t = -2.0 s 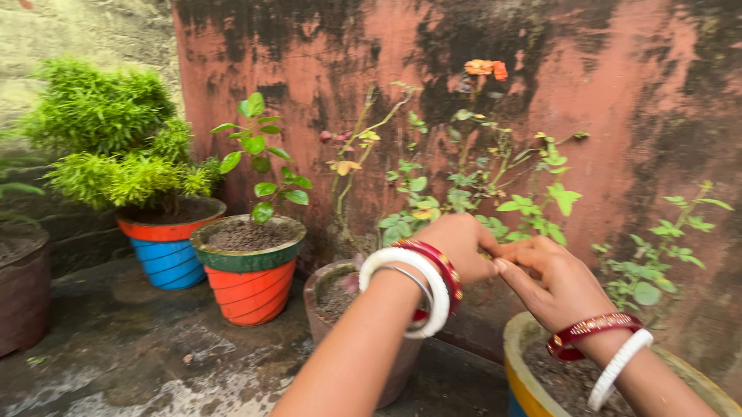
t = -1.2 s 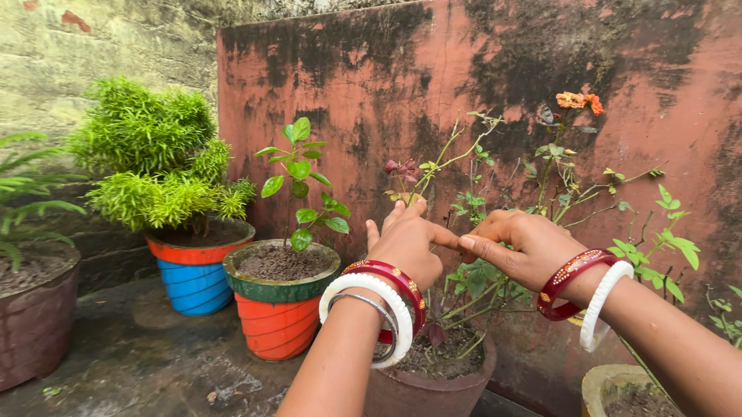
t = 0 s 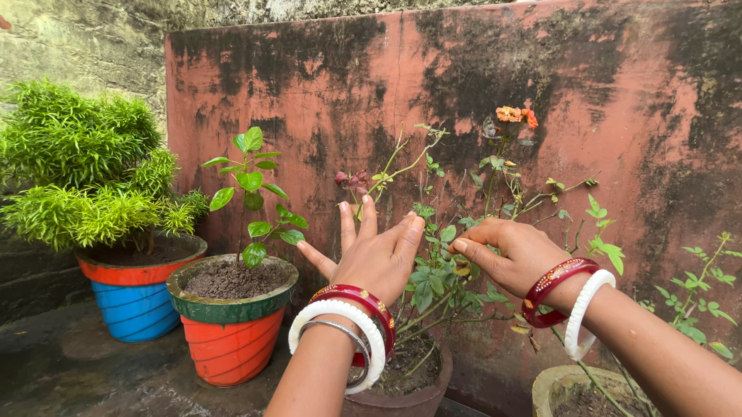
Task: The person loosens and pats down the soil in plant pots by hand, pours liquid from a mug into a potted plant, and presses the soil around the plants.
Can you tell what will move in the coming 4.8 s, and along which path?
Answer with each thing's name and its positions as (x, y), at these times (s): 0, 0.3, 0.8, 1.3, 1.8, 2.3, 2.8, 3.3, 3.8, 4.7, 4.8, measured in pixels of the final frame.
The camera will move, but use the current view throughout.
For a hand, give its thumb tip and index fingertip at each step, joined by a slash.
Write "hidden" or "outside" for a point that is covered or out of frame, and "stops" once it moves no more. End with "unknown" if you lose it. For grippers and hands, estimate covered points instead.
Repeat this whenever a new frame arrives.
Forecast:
left hand: (420, 224)/(413, 221) (432, 227)/(430, 246) (488, 245)/(462, 233) (522, 229)/(483, 204) (666, 290)/(616, 223) outside outside outside outside outside outside
right hand: (460, 247)/(460, 248) (453, 259)/(453, 250) (473, 267)/(471, 244) (495, 261)/(491, 243) (632, 284)/(608, 259) outside outside outside outside outside outside

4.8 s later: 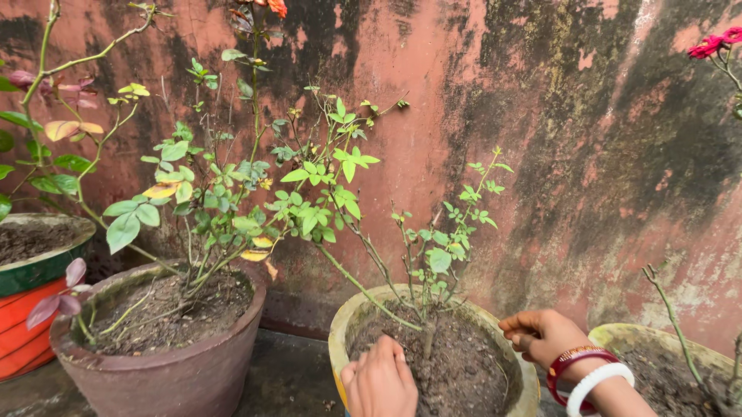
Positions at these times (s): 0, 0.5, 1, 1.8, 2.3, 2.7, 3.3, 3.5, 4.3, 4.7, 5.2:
left hand: (399, 361)/(397, 353) (395, 373)/(375, 325) (409, 377)/(375, 317) (414, 386)/(383, 336) (405, 368)/(386, 326) (404, 356)/(386, 320) (412, 384)/(384, 322) (418, 380)/(382, 320) (427, 384)/(387, 321) (410, 370)/(374, 313) (409, 356)/(384, 314)
right hand: (512, 341)/(504, 329) (508, 341)/(497, 326) (487, 346)/(478, 329) (507, 348)/(489, 334) (483, 377)/(472, 356) (484, 373)/(472, 364) (513, 330)/(510, 328) (504, 345)/(493, 340) (479, 352)/(494, 363) (508, 323)/(501, 319) (481, 360)/(478, 351)

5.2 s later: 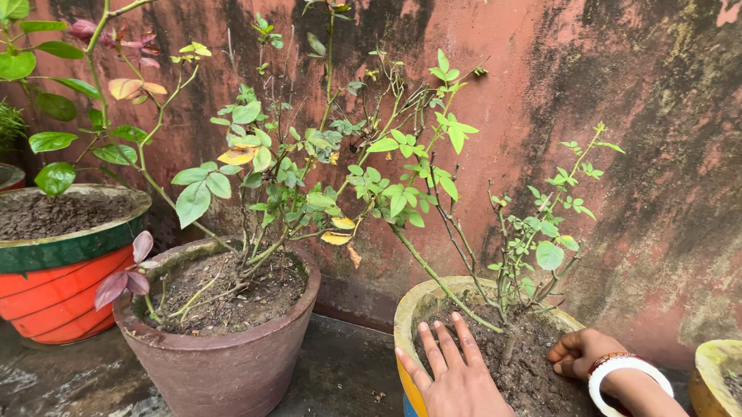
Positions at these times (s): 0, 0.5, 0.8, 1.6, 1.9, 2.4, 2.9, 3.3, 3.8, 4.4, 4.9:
thin dry twig: (603, 398) (603, 398) (603, 398) (575, 376) (563, 366) (560, 390) (618, 413) hidden hidden hidden hidden
left hand: (489, 363)/(456, 312) (483, 364)/(451, 312) (490, 376)/(451, 314) (496, 372)/(460, 314) (559, 411)/(508, 324) outside/(538, 351) outside/(567, 368) outside/(574, 376) outside/(511, 328) (467, 334)/(430, 317) (463, 393)/(418, 319)
right hand: (558, 370)/(553, 359) (598, 327)/(592, 332) (592, 337)/(595, 340) (600, 389)/(607, 385) (585, 373)/(590, 373) (558, 372)/(546, 365) (631, 410)/(617, 402) outside (571, 376)/(557, 366) (526, 367)/(511, 352) (516, 405)/(493, 356)

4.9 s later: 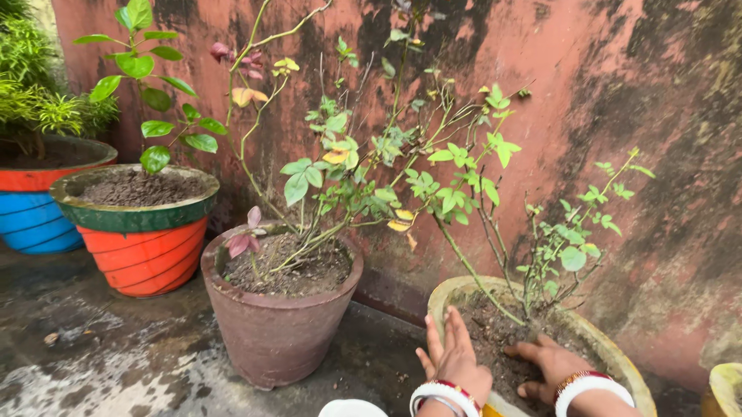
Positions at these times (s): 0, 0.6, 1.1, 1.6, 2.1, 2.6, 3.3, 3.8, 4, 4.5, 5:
right hand: (526, 395)/(508, 351) (549, 362)/(541, 346) (523, 356)/(531, 351) (537, 349)/(545, 346) (534, 414)/(548, 356) (539, 383)/(547, 369) (538, 344)/(549, 348) (555, 350)/(554, 342) (563, 390)/(575, 367) (551, 379)/(549, 369) (565, 352)/(545, 320)

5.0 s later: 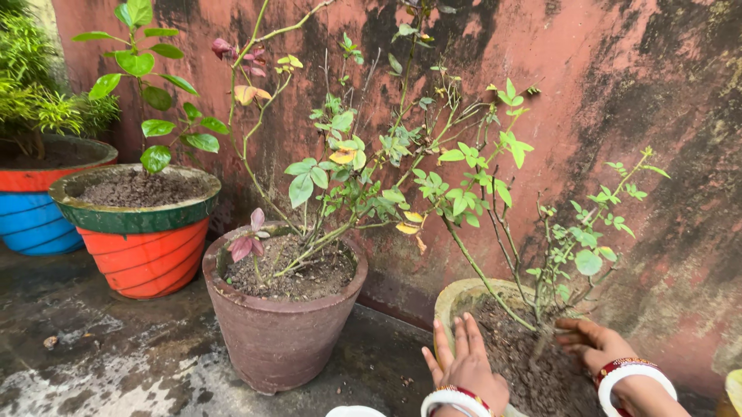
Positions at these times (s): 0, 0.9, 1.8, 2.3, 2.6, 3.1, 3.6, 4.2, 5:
left hand: (497, 380)/(459, 314) (507, 381)/(474, 319) (501, 381)/(476, 319) (509, 383)/(481, 320) (507, 382)/(480, 319) (507, 383)/(478, 321) (505, 383)/(478, 321) (502, 378)/(480, 318) (462, 350)/(424, 313)
right hand: (581, 358)/(560, 326) (548, 313)/(543, 320) (575, 344)/(562, 334) (614, 378)/(582, 353) (601, 374)/(578, 348) (584, 392)/(570, 364) (578, 376)/(577, 366) (657, 384)/(658, 376) (560, 395)/(534, 381)

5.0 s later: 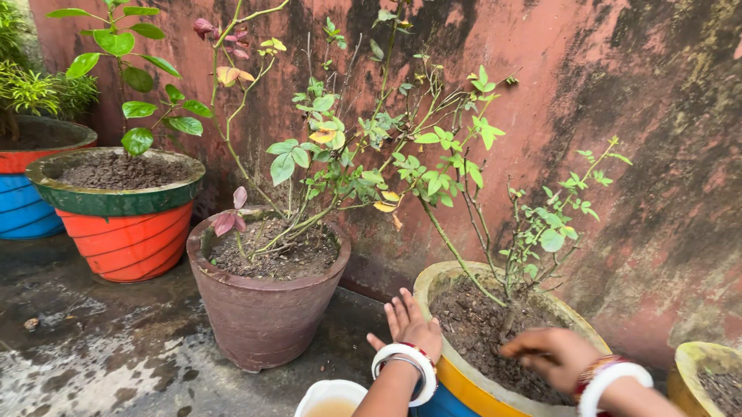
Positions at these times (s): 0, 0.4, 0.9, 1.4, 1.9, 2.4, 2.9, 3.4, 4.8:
left hand: (434, 324)/(400, 290) (434, 321)/(407, 288) (437, 320)/(409, 289) (433, 319)/(406, 288) (428, 320)/(401, 290) (430, 322)/(403, 291) (432, 322)/(405, 292) (433, 318)/(407, 290) (456, 306)/(433, 288)
right hand: (522, 362)/(500, 351) (452, 326)/(439, 307) (457, 332)/(457, 325) (480, 358)/(458, 340) (476, 332)/(484, 325) (500, 334)/(486, 318) (508, 339)/(500, 326) (503, 363)/(507, 347) (512, 327)/(516, 325)

